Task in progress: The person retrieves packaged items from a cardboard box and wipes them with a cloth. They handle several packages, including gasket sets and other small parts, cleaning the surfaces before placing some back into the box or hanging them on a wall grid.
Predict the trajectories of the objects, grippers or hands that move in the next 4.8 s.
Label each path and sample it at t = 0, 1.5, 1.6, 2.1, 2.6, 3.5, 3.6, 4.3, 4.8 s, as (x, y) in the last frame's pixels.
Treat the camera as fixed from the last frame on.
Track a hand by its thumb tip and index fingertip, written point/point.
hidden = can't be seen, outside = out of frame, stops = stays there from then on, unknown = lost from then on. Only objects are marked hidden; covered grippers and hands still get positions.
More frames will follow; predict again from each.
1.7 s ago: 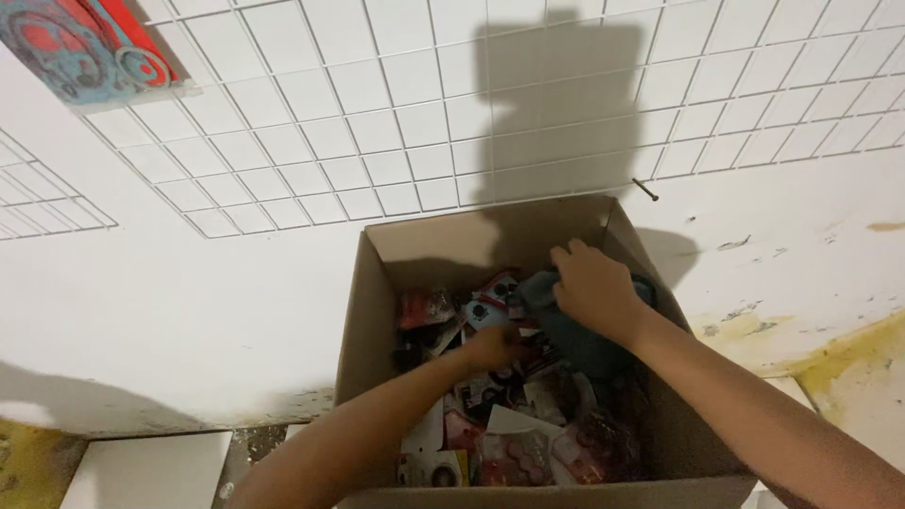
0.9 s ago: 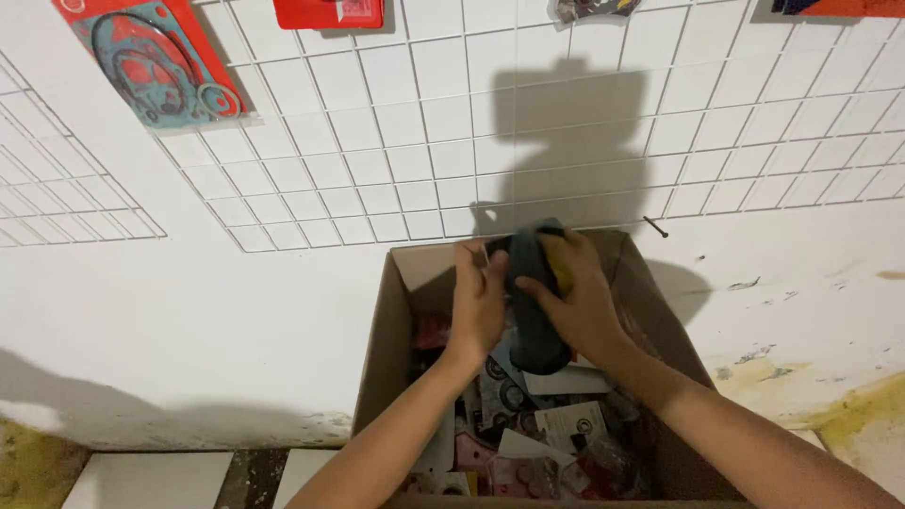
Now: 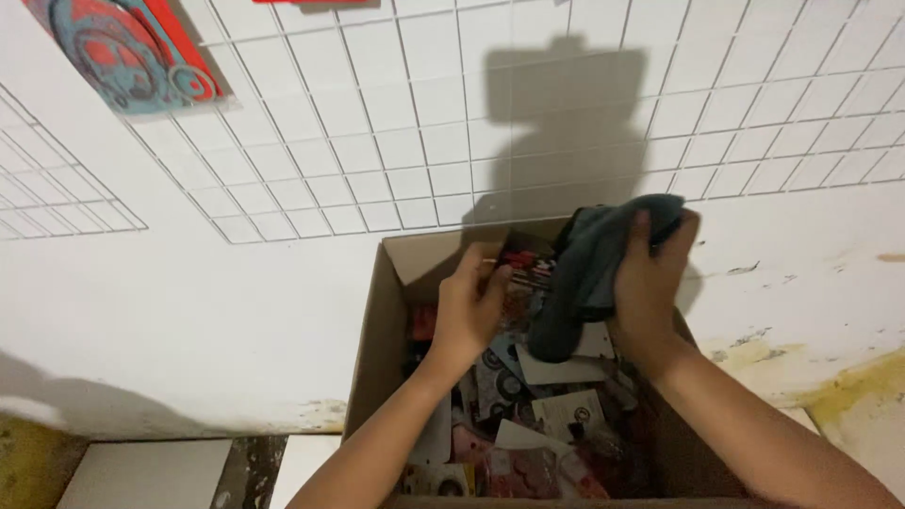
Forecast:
gray and yellow cloth: (594, 269) (569, 285) (594, 273) (561, 294) (607, 282) (582, 266) (581, 256) (530, 318) (568, 308)
clear parts packet with black header card: (526, 276) (515, 268) (524, 271) (522, 270) (521, 275) (516, 279) (515, 273) (489, 270) (511, 276)
left hand: (510, 265)/(511, 253) (493, 257)/(488, 244) (507, 262)/(503, 256) (513, 273)/(502, 272) (504, 263)/(501, 253) (497, 262)/(498, 239) (479, 261)/(485, 243) (493, 250)/(479, 241) (514, 279)/(523, 285)
right hand: (640, 209)/(647, 208) (575, 280)/(581, 237) (593, 246)/(637, 212) (551, 268)/(564, 248) (613, 231)/(660, 197) (541, 259)/(542, 255) (568, 249)/(573, 238) (514, 288)/(507, 261) (560, 242)/(581, 210)

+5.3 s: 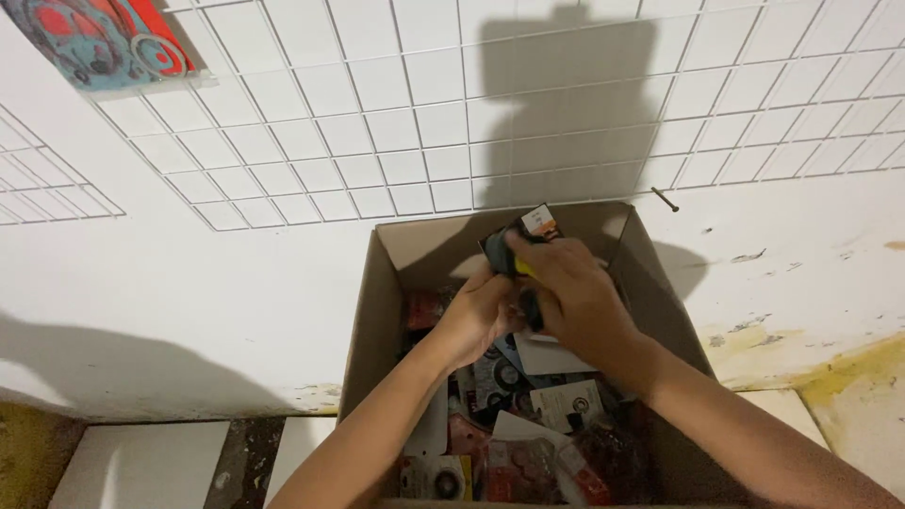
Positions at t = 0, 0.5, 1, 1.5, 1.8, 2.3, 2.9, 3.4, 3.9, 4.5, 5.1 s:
gray and yellow cloth: (520, 271) (592, 294) (517, 278) (545, 280) (549, 293) (546, 313) (591, 334) (577, 372) (533, 381) (528, 392) (530, 376)
clear parts packet with black header card: (526, 247) (525, 262) (500, 249) (500, 240) (494, 236) (486, 238) (509, 249) (515, 264) (486, 312) (502, 318) (503, 317)
left hand: (513, 285)/(513, 300) (497, 268)/(490, 248) (473, 238)/(465, 231) (469, 220)/(463, 217) (459, 221)/(460, 218) (476, 249)/(478, 237) (516, 244)/(526, 246) (533, 344)/(518, 291) (509, 398)/(479, 314) (482, 349)/(495, 330) (489, 360)/(517, 342)
right hand: (535, 272)/(504, 240) (556, 254)/(530, 242) (540, 291)/(499, 277) (568, 254)/(528, 237) (548, 274)/(513, 252) (553, 285)/(532, 250) (558, 262)/(554, 249) (574, 331)/(559, 319) (563, 416)/(510, 354) (537, 446)/(515, 361) (537, 405)/(511, 346)

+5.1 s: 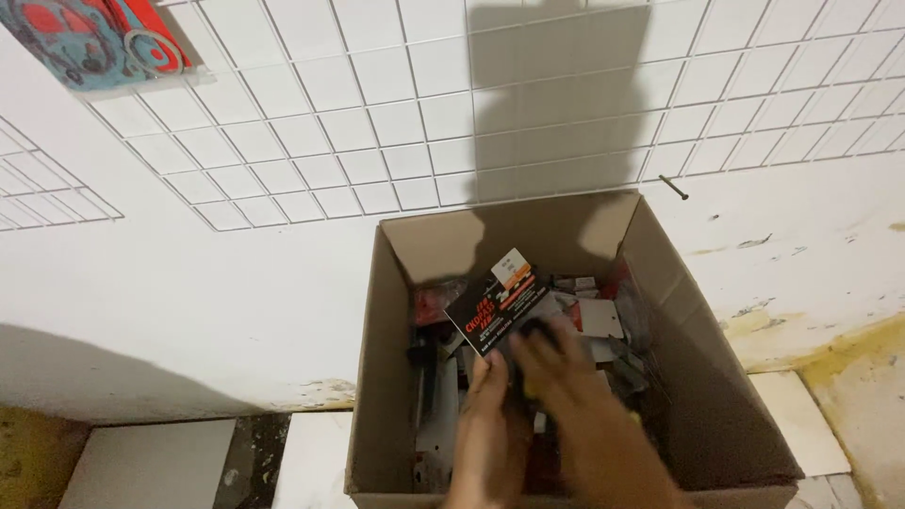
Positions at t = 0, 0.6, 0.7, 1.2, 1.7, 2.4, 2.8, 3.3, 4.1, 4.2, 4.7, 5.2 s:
gray and yellow cloth: (534, 375) (586, 403) (592, 395) (571, 403) (580, 403) (548, 382) (534, 371) (541, 381) (554, 363) (560, 370) (604, 401) (612, 390)
clear parts packet with black header card: (505, 314) (512, 334) (514, 341) (503, 320) (518, 320) (500, 298) (475, 317) (500, 301) (502, 309) (494, 317) (545, 293) (520, 305)
left hand: (491, 359)/(520, 339) (475, 356)/(506, 333) (465, 351)/(511, 334) (532, 392)/(498, 322) (529, 384)/(509, 335) (506, 333)/(503, 296) (434, 311)/(520, 303) (465, 312)/(506, 300) (459, 309)/(503, 335) (455, 307)/(523, 292) (519, 359)/(480, 275) (497, 319)/(507, 289)
right hand: (542, 404)/(513, 344) (608, 368)/(593, 334) (614, 366)/(606, 318) (561, 400)/(575, 327) (576, 382)/(573, 344) (547, 350)/(527, 294) (556, 365)/(509, 313) (562, 370)/(509, 312) (536, 344)/(496, 313) (544, 331)/(514, 286) (560, 313)/(541, 302) (582, 279)/(569, 261)

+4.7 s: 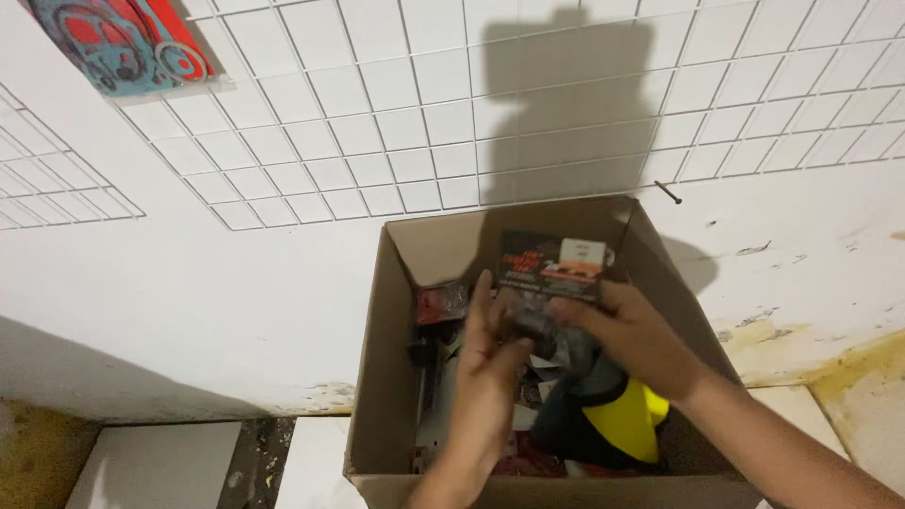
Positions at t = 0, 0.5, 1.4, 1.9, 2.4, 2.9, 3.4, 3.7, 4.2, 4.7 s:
gray and yellow cloth: (605, 399) (612, 388) (562, 337) (564, 364) (568, 325) (588, 366) (595, 360) (562, 314) (568, 306) (564, 347)
clear parts packet with black header card: (549, 294) (525, 304) (516, 301) (514, 296) (499, 287) (545, 277) (490, 292) stops
left hand: (523, 355)/(487, 276) (502, 317)/(512, 289) (511, 324)/(528, 298) (489, 317)/(506, 282) (456, 317)/(493, 294) (519, 322)/(481, 287) (466, 308)/(503, 312) (471, 310)/(506, 303) (465, 306)/(502, 309) (454, 309)/(503, 282)
right hand: (563, 314)/(545, 303) (584, 280)/(572, 264) (558, 297)/(532, 260) (567, 331)/(530, 304) (512, 394)/(490, 318) (584, 315)/(576, 252) (584, 307)/(575, 287) (542, 342)/(497, 304) (578, 330)/(526, 284) (552, 314)/(552, 253)

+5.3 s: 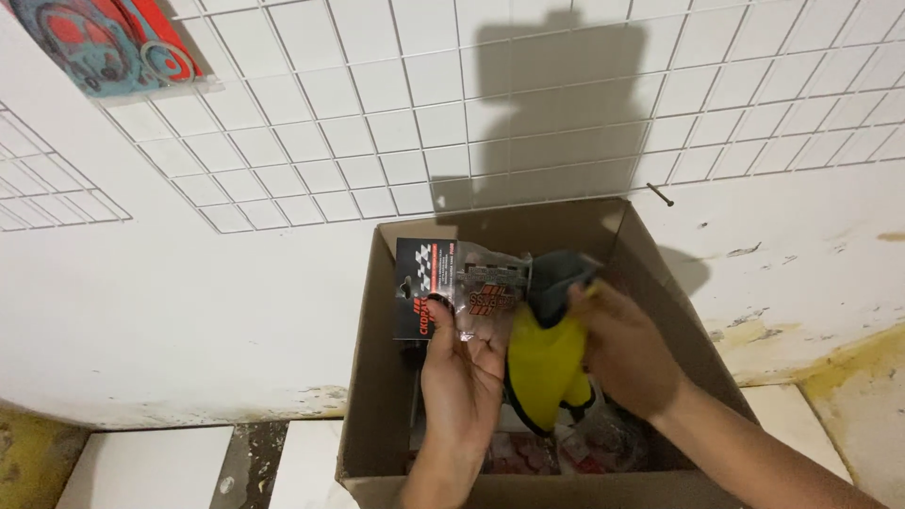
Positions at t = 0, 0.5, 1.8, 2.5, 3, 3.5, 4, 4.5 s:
gray and yellow cloth: (552, 339) (563, 381) (570, 363) (582, 341) (535, 319) (592, 381) (546, 384) (560, 379)
clear parts packet with black header card: (461, 291) (469, 295) (493, 298) (477, 299) (466, 287) (450, 292) (480, 294) (473, 295)
left hand: (429, 306)/(465, 289) (433, 307)/(472, 287) (465, 310)/(497, 310) (446, 306)/(488, 288) (436, 306)/(477, 291) (407, 310)/(448, 287) (440, 312)/(486, 288) (424, 311)/(466, 297)
right hand: (579, 298)/(555, 303) (553, 315)/(544, 327) (564, 298)/(554, 292) (601, 268)/(595, 264) (527, 365)/(491, 319) (599, 344)/(548, 300) (537, 340)/(526, 313) (556, 330)/(540, 318)

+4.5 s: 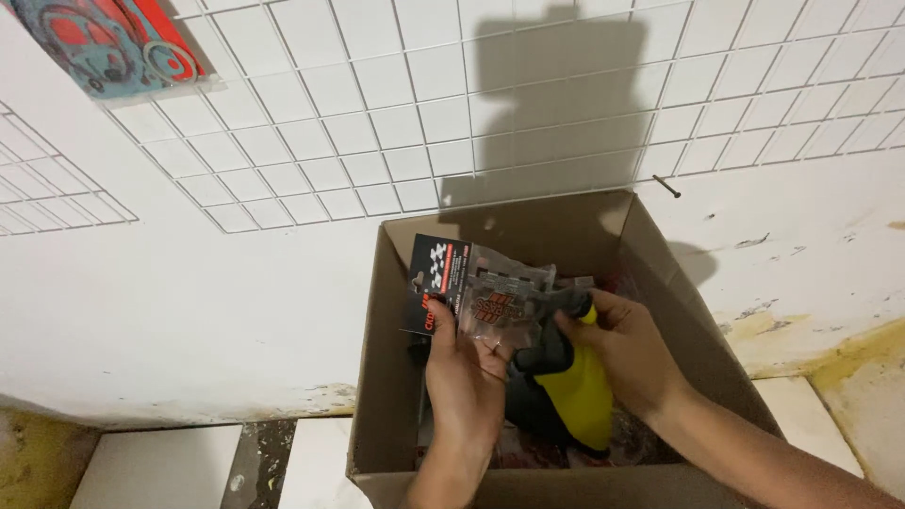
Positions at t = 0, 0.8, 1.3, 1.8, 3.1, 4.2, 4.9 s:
gray and yellow cloth: (566, 375) (568, 360) (571, 347) (559, 293) (548, 334) (540, 308) (552, 335)
clear parts packet with black header card: (478, 291) (483, 289) (493, 292) (496, 285) (474, 289) stops
left hand: (429, 307)/(471, 293) (439, 301)/(483, 280) (457, 302)/(498, 283) (482, 302)/(514, 301) (440, 299)/(491, 287) (434, 303)/(479, 287) (447, 301)/(501, 285)
right hand: (562, 326)/(546, 314) (597, 284)/(578, 309) (564, 297)/(555, 295) (530, 314)/(545, 264) (537, 348)/(500, 283) (538, 311)/(510, 273) (524, 306)/(505, 283)

